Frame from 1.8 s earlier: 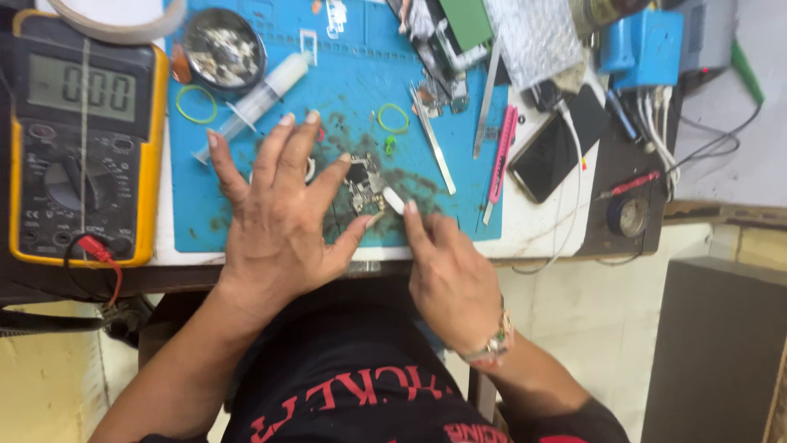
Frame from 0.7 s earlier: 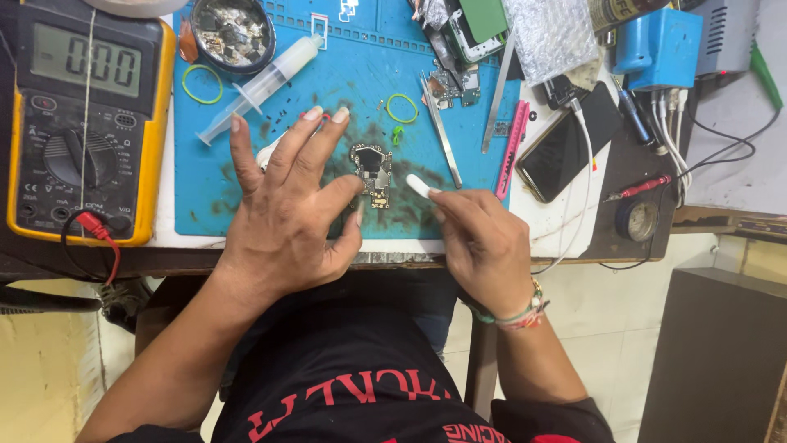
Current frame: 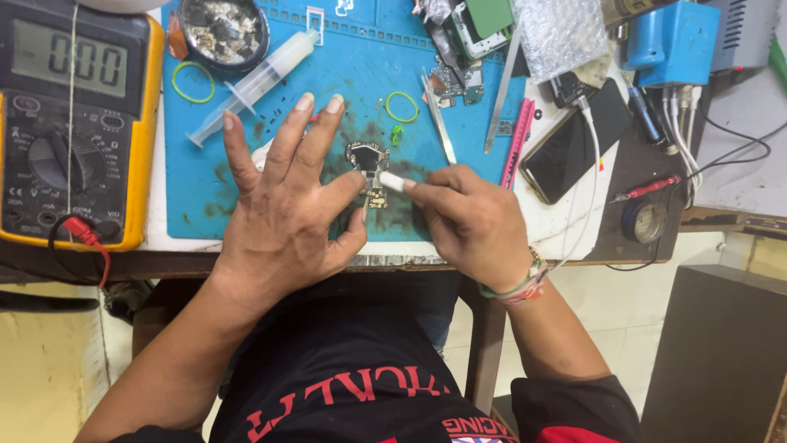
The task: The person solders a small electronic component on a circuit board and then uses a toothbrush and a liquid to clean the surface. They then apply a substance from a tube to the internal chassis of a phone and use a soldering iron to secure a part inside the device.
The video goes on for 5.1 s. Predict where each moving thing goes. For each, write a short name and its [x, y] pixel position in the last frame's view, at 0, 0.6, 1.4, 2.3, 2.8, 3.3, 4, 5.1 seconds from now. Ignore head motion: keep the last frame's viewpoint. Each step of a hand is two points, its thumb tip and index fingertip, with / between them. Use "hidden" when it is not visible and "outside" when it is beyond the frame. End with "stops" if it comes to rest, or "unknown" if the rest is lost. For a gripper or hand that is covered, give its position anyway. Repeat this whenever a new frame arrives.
white and red toothbrush: [398, 183] [397, 204] [489, 148] [489, 148] [489, 148] [489, 148] [489, 148] [406, 205]
brown bottle with needle tip: [627, 6] [627, 6] [689, 48] [461, 232] [459, 232] [493, 234] [682, 161] [666, 160]
right hand: [430, 211]/[412, 193] [434, 211]/[411, 196] [643, 80]/[703, 34] [451, 252]/[474, 203] [452, 255]/[472, 204] [485, 248]/[518, 207] [655, 164]/[734, 168] [444, 213]/[428, 201]

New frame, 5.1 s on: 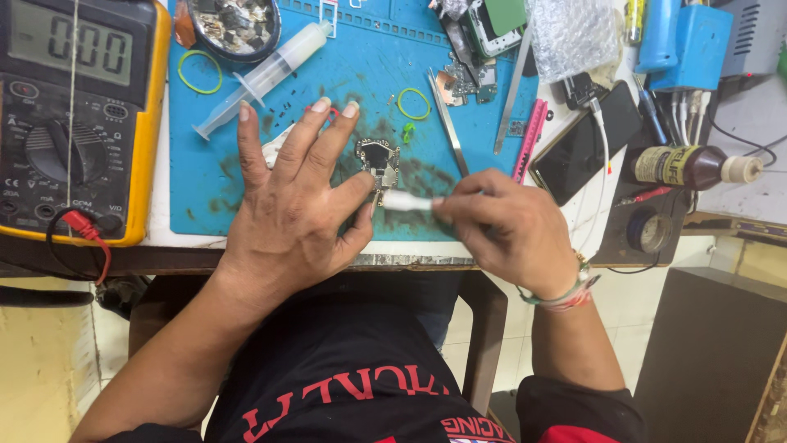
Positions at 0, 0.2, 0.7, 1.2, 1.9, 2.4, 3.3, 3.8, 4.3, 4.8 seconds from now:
right hand: [455, 213]/[440, 201] [456, 212]/[442, 200] [457, 206]/[443, 194] [458, 202]/[448, 189] [454, 197]/[444, 186] [458, 216]/[448, 199] [470, 210]/[444, 198] [468, 214]/[444, 200] [476, 214]/[456, 199] [449, 205]/[439, 192]

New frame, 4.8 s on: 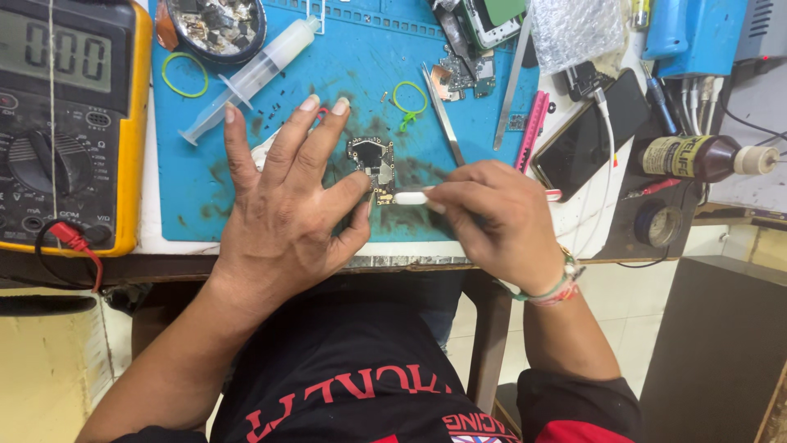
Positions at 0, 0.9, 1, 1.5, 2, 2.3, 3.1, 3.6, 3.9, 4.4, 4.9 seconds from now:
white and red toothbrush: [418, 198] [403, 179] [404, 193] [439, 153] [420, 183] [401, 178] [398, 185] [397, 189] [396, 180] [393, 180] [424, 209]
small phone circuit board: [373, 167] [373, 167] [373, 167] [374, 168] [375, 174] [371, 175] [367, 182] [367, 183] [364, 176] stops
left hand: [367, 204]/[358, 183] [368, 204]/[359, 184] [368, 203]/[358, 184] [367, 209]/[357, 183] [386, 218]/[371, 183] [383, 218]/[373, 184] [379, 223]/[369, 190] [379, 221]/[372, 187] stops
right hand: [444, 202]/[433, 189] [426, 188]/[419, 185] [428, 187]/[421, 181] [463, 180]/[452, 153] [446, 218]/[426, 183] [430, 218]/[408, 185] [425, 229]/[404, 190] [424, 234]/[403, 195] [425, 231]/[404, 193] [421, 230]/[401, 189] [447, 240]/[432, 208]

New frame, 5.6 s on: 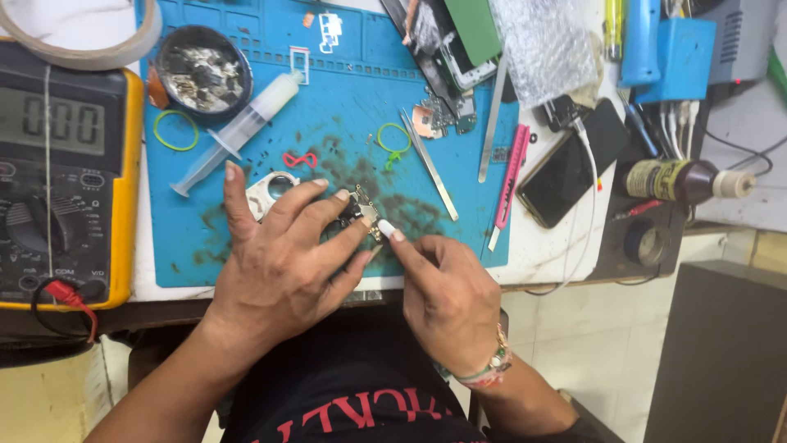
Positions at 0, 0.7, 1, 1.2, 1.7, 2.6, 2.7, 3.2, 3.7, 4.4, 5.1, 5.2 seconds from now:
white and red toothbrush: [389, 230] [383, 219] [383, 224] [380, 217] [382, 222] [411, 231] [410, 235] [412, 235] [414, 242] [385, 247] [381, 230] [378, 248]
left hand: [367, 252]/[361, 221] [364, 249]/[356, 222] [366, 254]/[357, 225] [365, 253]/[358, 223] [363, 254]/[356, 223] [366, 257]/[356, 225] [363, 258]/[354, 219] [342, 248]/[360, 211] [363, 253]/[356, 226] [364, 258]/[359, 225] [364, 266]/[355, 226] [363, 266]/[355, 226]
right hand: [412, 256]/[390, 223] [409, 260]/[387, 222] [408, 254]/[384, 220] [408, 260]/[384, 224] [410, 260]/[385, 226] [424, 253]/[422, 235] [424, 254]/[422, 235] [424, 252]/[425, 235] [430, 253]/[427, 238] [423, 256]/[394, 235] stops

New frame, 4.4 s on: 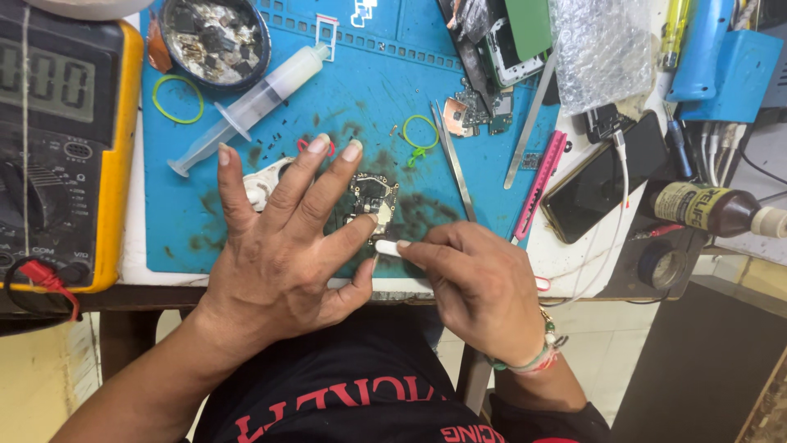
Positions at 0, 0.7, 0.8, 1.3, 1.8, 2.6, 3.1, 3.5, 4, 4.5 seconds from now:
white and red toothbrush: [393, 249] [391, 229] [387, 249] [395, 229] [391, 227] [391, 228] [385, 246] [382, 256] [387, 228] [382, 256]

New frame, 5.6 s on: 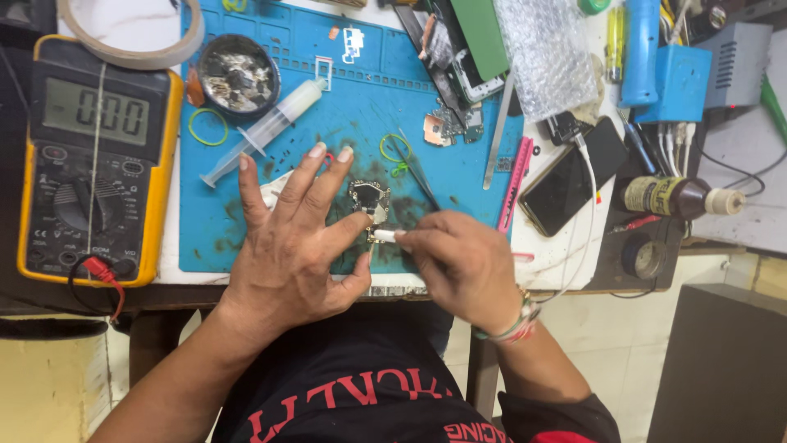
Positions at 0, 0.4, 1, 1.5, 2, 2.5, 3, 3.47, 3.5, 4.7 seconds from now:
white and red toothbrush: [389, 235] [417, 181] [451, 160] [451, 160] [451, 160] [451, 160] [451, 160] [451, 160] [451, 160] [439, 237]
brown bottle with needle tip: [676, 197] [676, 197] [683, 186] [666, 183] [463, 265] [458, 267] [578, 257] [680, 192] [682, 190] [674, 195]
left hand: [367, 255]/[361, 222] [365, 255]/[359, 221] [369, 248]/[356, 218] [371, 248]/[363, 204] [375, 246]/[360, 203] [372, 246]/[360, 201] [370, 245]/[357, 203] [373, 248]/[359, 204] [368, 248]/[354, 207] [372, 244]/[348, 188]
right hand: [416, 238]/[407, 228] [435, 202]/[423, 185] [702, 193]/[779, 212] [633, 180]/[693, 172] [430, 280]/[474, 239] [432, 281]/[469, 239] [552, 269]/[616, 238] [662, 188]/[716, 183] [659, 187]/[718, 182] [457, 258]/[457, 233]

